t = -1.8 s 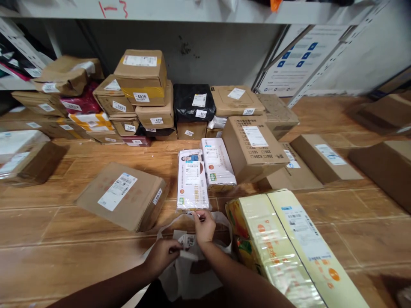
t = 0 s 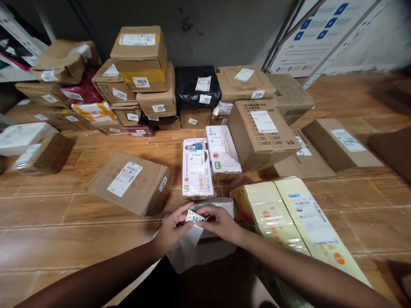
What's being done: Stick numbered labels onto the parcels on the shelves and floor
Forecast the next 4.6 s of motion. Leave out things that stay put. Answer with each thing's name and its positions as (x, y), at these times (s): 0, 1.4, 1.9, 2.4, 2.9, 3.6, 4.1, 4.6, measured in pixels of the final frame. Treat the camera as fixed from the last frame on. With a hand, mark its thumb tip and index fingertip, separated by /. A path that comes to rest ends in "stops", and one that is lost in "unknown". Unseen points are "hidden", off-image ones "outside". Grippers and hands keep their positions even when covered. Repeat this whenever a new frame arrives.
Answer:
long white label backing strip: (189, 240) (192, 251) (199, 237) (207, 220) (221, 222) (211, 225) (213, 232) (210, 230)
white label 5014: (196, 219) hidden hidden (223, 178) stops
left hand: (195, 221)/(193, 203) (195, 242)/(185, 251) unknown
right hand: (196, 222)/(195, 217) (224, 177)/(224, 178) (218, 186)/(218, 183) (211, 201)/(208, 195) (232, 202)/(228, 204) (222, 221)/(222, 209) (221, 218)/(221, 210) (219, 220)/(218, 211)

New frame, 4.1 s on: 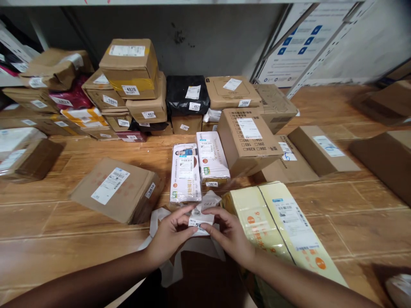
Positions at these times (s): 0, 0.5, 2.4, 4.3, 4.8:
long white label backing strip: (196, 240) (193, 238) hidden (244, 204) (302, 207)
white label 5013: (200, 224) (196, 224) (293, 145) (273, 145) (273, 145)
white label 5012: hidden hidden hidden (255, 217) (309, 197)
left hand: (199, 228)/(196, 205) (198, 222)/(199, 217) unknown
right hand: (204, 225)/(204, 216) (202, 227)/(201, 218) (298, 143)/(295, 150) (258, 227)/(261, 221) (314, 203)/(305, 204)

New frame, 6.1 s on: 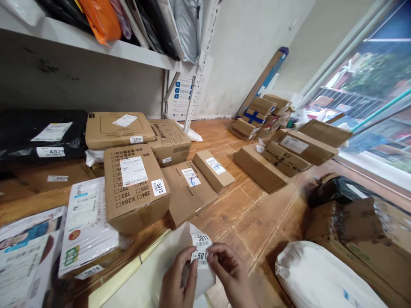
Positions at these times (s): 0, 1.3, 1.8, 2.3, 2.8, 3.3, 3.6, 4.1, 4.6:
long white label backing strip: (193, 269) (189, 263) (190, 269) (188, 268) (184, 260) (180, 253) (181, 257) (188, 257) (187, 261)
white label 5012: (201, 258) (201, 254) (202, 252) (200, 253) (198, 259) (202, 259) (200, 257) (204, 287) (205, 210)
white label 5011: (201, 240) (201, 238) (201, 236) (199, 236) (199, 243) (199, 244) (200, 248) (183, 234) (183, 238)
left hand: (195, 264)/(195, 250) (197, 256)/(195, 238) (201, 260)/(192, 234) (203, 263)/(192, 232) (202, 259)/(201, 249) (201, 258)/(205, 259) (192, 254)/(201, 254) (177, 237)/(177, 236) (183, 242)/(175, 221)
right hand: (210, 255)/(209, 253) (209, 251)/(208, 241) (210, 248)/(208, 237) (211, 246)/(208, 237) (208, 257)/(205, 252) (209, 258)/(204, 252) (214, 257)/(209, 259) (223, 276)/(215, 277) (202, 209)/(206, 209)

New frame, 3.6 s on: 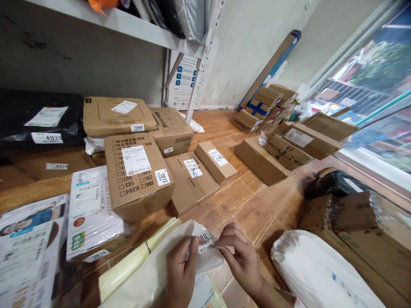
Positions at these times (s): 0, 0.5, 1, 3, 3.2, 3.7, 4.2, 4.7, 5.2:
long white label backing strip: (186, 244) (192, 244) (192, 248) (189, 250) (190, 249) (190, 248) (190, 250) (190, 247) (194, 251)
white label 5012: (205, 245) (216, 277) (207, 200) (202, 199) stops
white label 5011: (205, 236) (187, 222) (187, 226) stops
left hand: (197, 241)/(205, 241) (181, 226)/(181, 224) (188, 230)/(179, 211) (185, 230)/(176, 211) (185, 230)/(175, 211) (185, 229)/(176, 211) (185, 229)/(177, 211) (186, 230)/(180, 210) (187, 232)/(184, 217)
right hand: (218, 244)/(213, 246) (232, 263)/(224, 264) (204, 199)/(208, 199) (201, 197)/(201, 206) (200, 197)/(199, 207) (197, 194)/(195, 208) (204, 191)/(204, 202) (193, 218)/(188, 206) (191, 226)/(190, 215)

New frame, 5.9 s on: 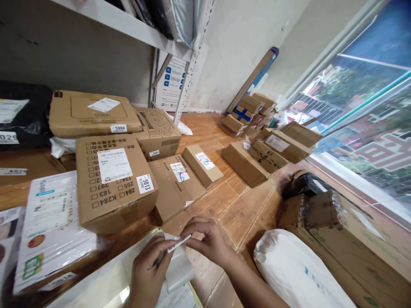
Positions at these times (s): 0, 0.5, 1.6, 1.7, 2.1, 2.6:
long white label backing strip: (177, 267) (178, 270) (185, 267) stops
white label 5011: (179, 244) (174, 243) (212, 188) (213, 186) hidden hidden
left hand: (172, 248)/(177, 242) (171, 245)/(172, 246) (175, 252)/(162, 278) (174, 252)/(162, 278) (175, 249)/(161, 274) (176, 247)/(161, 271)

